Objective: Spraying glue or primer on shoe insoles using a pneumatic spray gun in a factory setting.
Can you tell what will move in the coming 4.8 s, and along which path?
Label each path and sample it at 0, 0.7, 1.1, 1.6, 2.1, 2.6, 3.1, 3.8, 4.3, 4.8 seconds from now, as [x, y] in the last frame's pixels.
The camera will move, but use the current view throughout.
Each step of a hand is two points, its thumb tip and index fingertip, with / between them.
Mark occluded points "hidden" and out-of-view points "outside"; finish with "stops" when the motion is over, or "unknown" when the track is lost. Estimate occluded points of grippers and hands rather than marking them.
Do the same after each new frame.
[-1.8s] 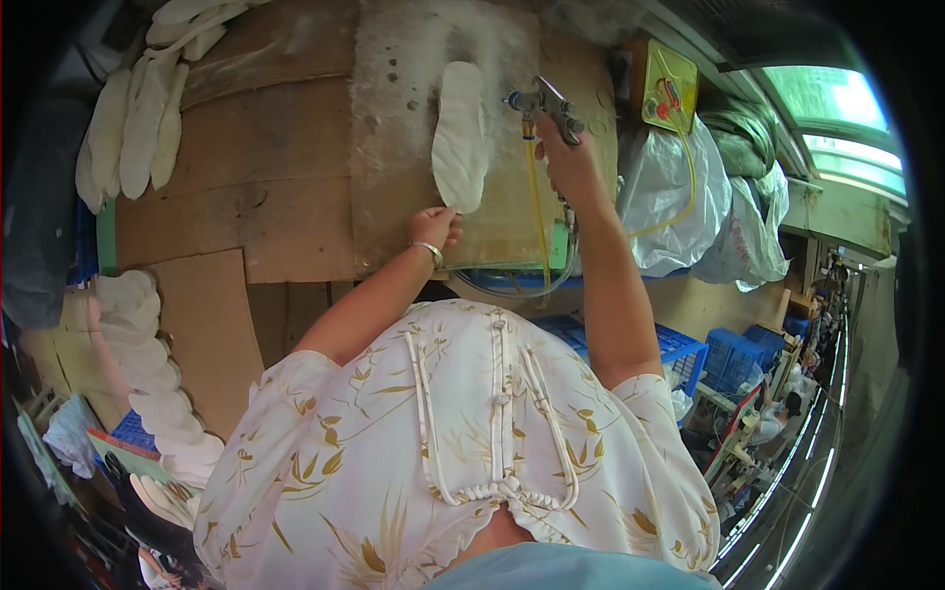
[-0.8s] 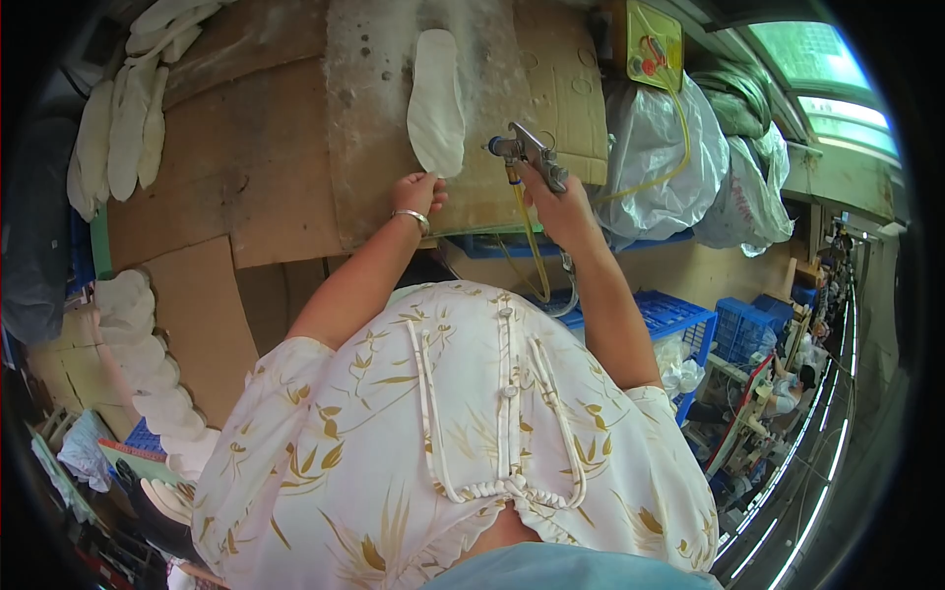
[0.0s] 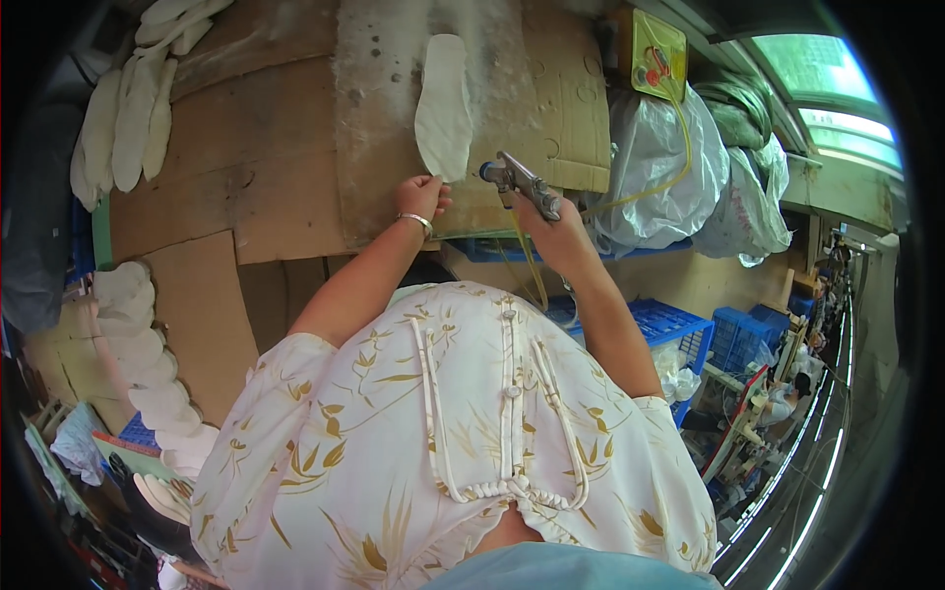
metal pneumatic spray gun: [523, 183] [528, 75] [526, 119] [527, 109] [589, 113] [499, 169] [331, 274] [311, 299] [353, 257] [347, 193]
white fabric insole: [443, 109] [441, 107] [440, 107] [443, 107] [454, 80] [200, 225] [164, 476] [246, 494] [261, 470] [241, 480]
left hand: [439, 177]/[441, 183] [440, 178]/[443, 184] [441, 178]/[444, 186] [438, 178]/[439, 183] [443, 109]/[444, 109] [187, 297]/[189, 274] [181, 511]/[171, 503] [273, 490]/[271, 489] [305, 457]/[307, 453] [274, 398]/[277, 393]
right hand: [519, 196]/[524, 207] [517, 93]/[519, 109] [522, 139]/[526, 153] [520, 130]/[526, 143] [593, 132]/[572, 134] [517, 186]/[501, 184] [351, 284]/[352, 280] [326, 306]/[333, 302] [367, 265]/[371, 262] [368, 205]/[373, 210]

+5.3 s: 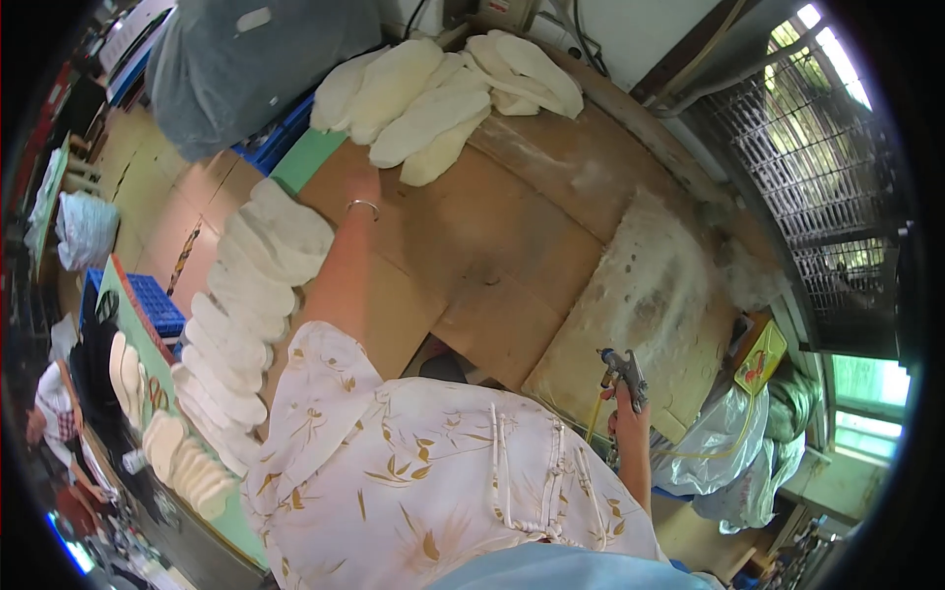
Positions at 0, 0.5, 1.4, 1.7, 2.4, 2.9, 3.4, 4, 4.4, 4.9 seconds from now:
metal pneumatic spray gun: [626, 373] [630, 385] [672, 489] [670, 459] [652, 438] [667, 405] [690, 362] [715, 322] [712, 344] [693, 372]
white fabric insole: [430, 122] [463, 102] [632, 307] [630, 311] stops
left hand: [376, 171]/[367, 173] [448, 119]/[444, 120] [606, 351]/[600, 347] [599, 359]/[593, 360] stops
right hand: [621, 384]/[612, 388] [629, 395]/[616, 403] [666, 496]/[656, 490] [661, 472]/[656, 468] [644, 451]/[644, 452] [658, 417]/[654, 420] [683, 371]/[677, 381] [708, 329]/[698, 339] [706, 349]/[694, 367] [686, 381]/[675, 392]

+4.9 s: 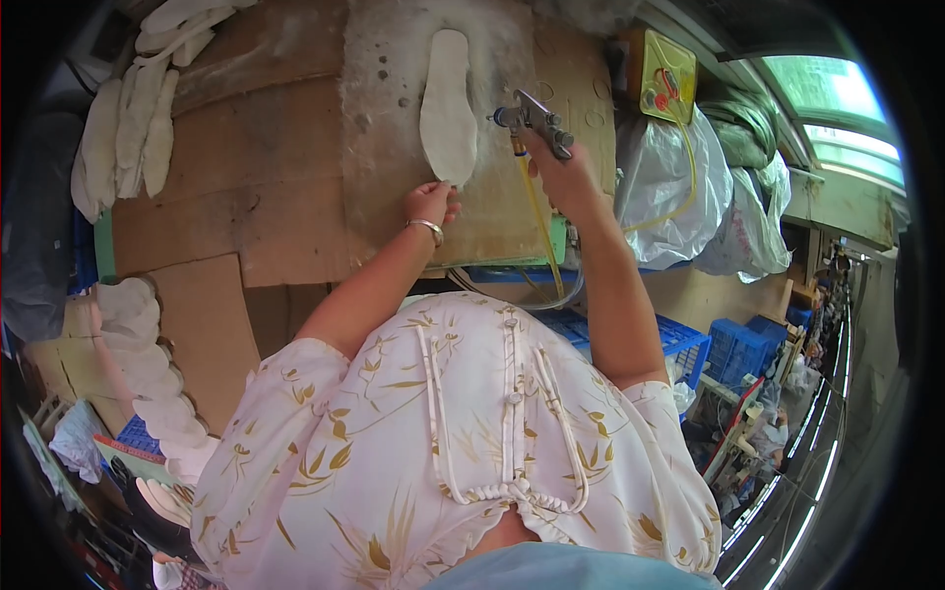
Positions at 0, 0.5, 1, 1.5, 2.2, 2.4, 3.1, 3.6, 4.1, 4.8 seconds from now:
metal pneumatic spray gun: [533, 121] [536, 180] [532, 149] [519, 160] [559, 90] [589, 147] [438, 216] [332, 327] [335, 326] [388, 270]
white fabric insole: [447, 109] [447, 109] [448, 109] [448, 108] [448, 104] [448, 76] [158, 361] [163, 497] [252, 482] [265, 478]
left hand: [448, 183]/[447, 187] [446, 182]/[446, 184] [447, 183]/[447, 184] [448, 183]/[449, 186] [459, 170]/[460, 174] [446, 117]/[449, 114] [164, 414]/[156, 401] [172, 518]/[168, 512] [288, 489]/[291, 489] [287, 385]/[287, 380]
right hand: [527, 138]/[530, 160] [529, 199]/[536, 215] [526, 168]/[529, 183] [514, 179]/[523, 191] [553, 106]/[544, 119] [587, 163]/[568, 166] [460, 235]/[452, 230] [346, 339]/[357, 335] [351, 339]/[355, 329] [400, 286]/[412, 294]

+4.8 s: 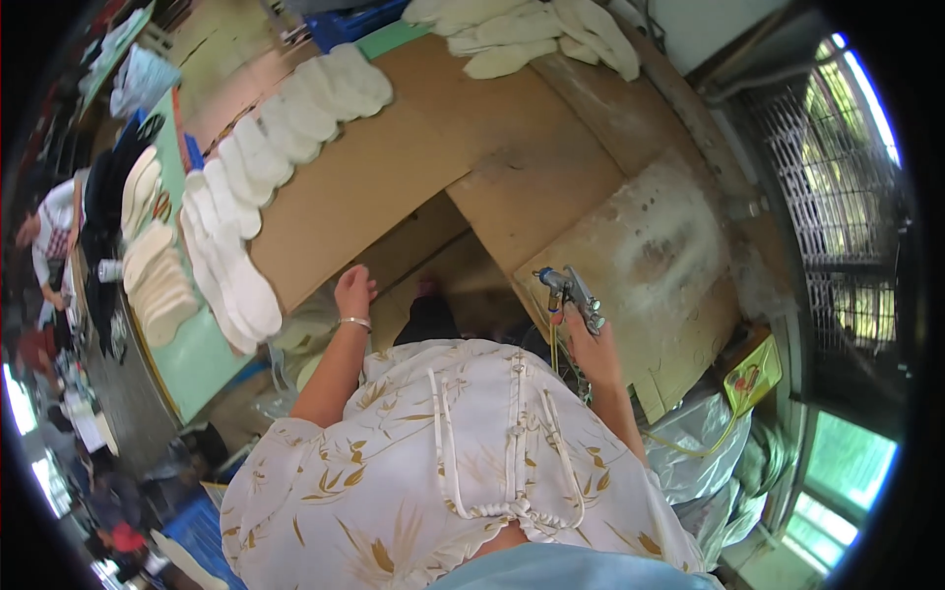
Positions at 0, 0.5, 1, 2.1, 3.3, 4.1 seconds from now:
metal pneumatic spray gun: [573, 294] [633, 309] [629, 299] [635, 426] [635, 364] [657, 327]
white fabric insole: [508, 59] [508, 59] [538, 40] [647, 262] [631, 266] [631, 268]
left hand: [362, 268]/[362, 267] [473, 85]/[466, 89] [514, 35]/[506, 34] [605, 291]/[604, 288] [588, 290]/[584, 292] [589, 292]/[584, 295]
right hand: [571, 308]/[562, 322] [628, 319]/[616, 320] [625, 305]/[610, 311] [627, 429]/[613, 424] [623, 370]/[619, 373] [646, 333]/[639, 339]

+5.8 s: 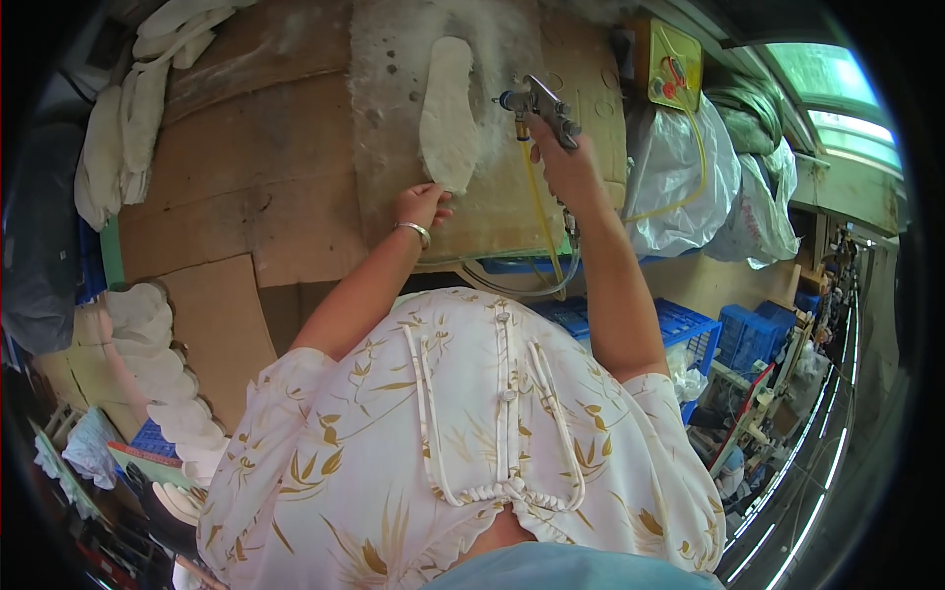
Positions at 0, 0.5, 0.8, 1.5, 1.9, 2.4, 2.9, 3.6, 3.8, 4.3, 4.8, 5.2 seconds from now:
metal pneumatic spray gun: [542, 106] [546, 172] [542, 205] [558, 105] [565, 190] [587, 189] [410, 239] [351, 292] [360, 290] [391, 252] [364, 241] [317, 250]
white fabric insole: [449, 117] [446, 115] [446, 116] [449, 117] [449, 113] [326, 150] [173, 446] [227, 486] [255, 456] [271, 450] stops
left hand: [442, 186]/[442, 189] [438, 185]/[442, 188] [439, 184]/[442, 187] [442, 184]/[442, 186] [447, 172]/[447, 176] [295, 204]/[299, 196] [193, 485]/[178, 465] [256, 497]/[250, 493] [289, 465]/[287, 463] [319, 458]/[320, 451] [247, 445]/[248, 444] [252, 442]/[255, 441]
right hand: [534, 121]/[535, 142] [542, 189]/[544, 208] [538, 224]/[545, 236] [548, 125]/[550, 151] [561, 217]/[560, 227] [599, 210]/[578, 204] [432, 256]/[426, 248] [369, 303]/[370, 294] [378, 300]/[378, 293] [410, 264]/[408, 258] [379, 253]/[383, 248] [331, 260]/[337, 256]

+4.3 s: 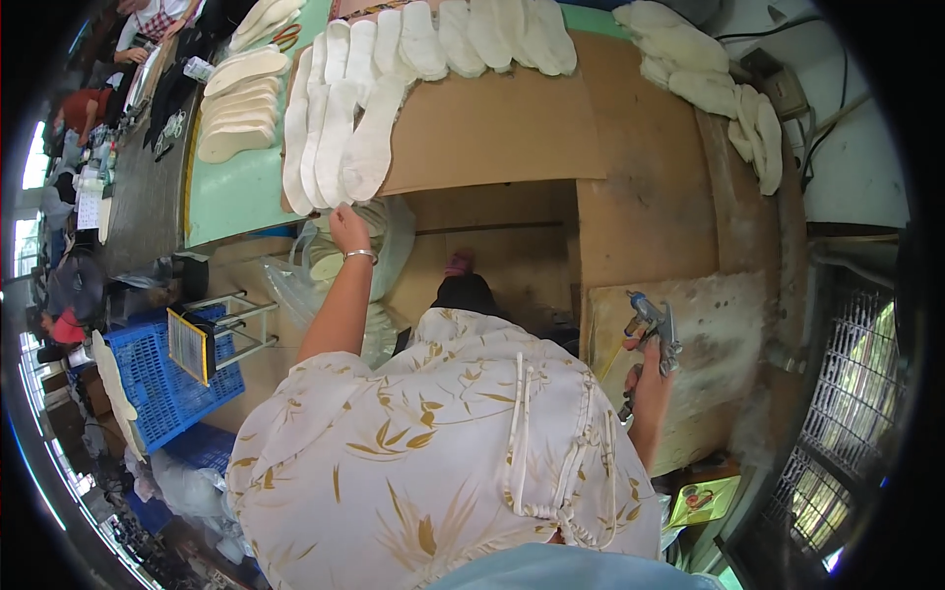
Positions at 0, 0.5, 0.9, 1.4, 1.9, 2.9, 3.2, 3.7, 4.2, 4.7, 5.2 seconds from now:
metal pneumatic spray gun: [657, 324] [665, 304] [661, 266] [673, 269] [674, 302] [662, 339] [655, 354] [641, 391] [609, 467] [610, 486] [649, 474]
white fabric insole: [706, 90] [706, 90] [706, 90] [706, 90] [706, 90] [670, 159] [661, 161] [805, 209] [794, 368] [738, 351] [691, 349]
left hand: [350, 198]/[353, 200] [362, 110]/[361, 112] [364, 117]/[360, 121] [332, 105]/[328, 105] [628, 73]/[622, 71] [622, 143]/[620, 131] [627, 136]/[618, 136] [815, 212]/[814, 218] [819, 347]/[815, 339] [722, 334]/[720, 327] [656, 336]/[649, 333]
right hand: [654, 340]/[645, 335] [664, 318]/[654, 316] [661, 280]/[651, 279] [671, 280]/[660, 280] [667, 306]/[650, 311] [654, 343]/[641, 342] [646, 354]/[631, 354] [625, 393]/[620, 391] [602, 465]/[594, 458] [604, 487]/[596, 477] [641, 481]/[637, 469]

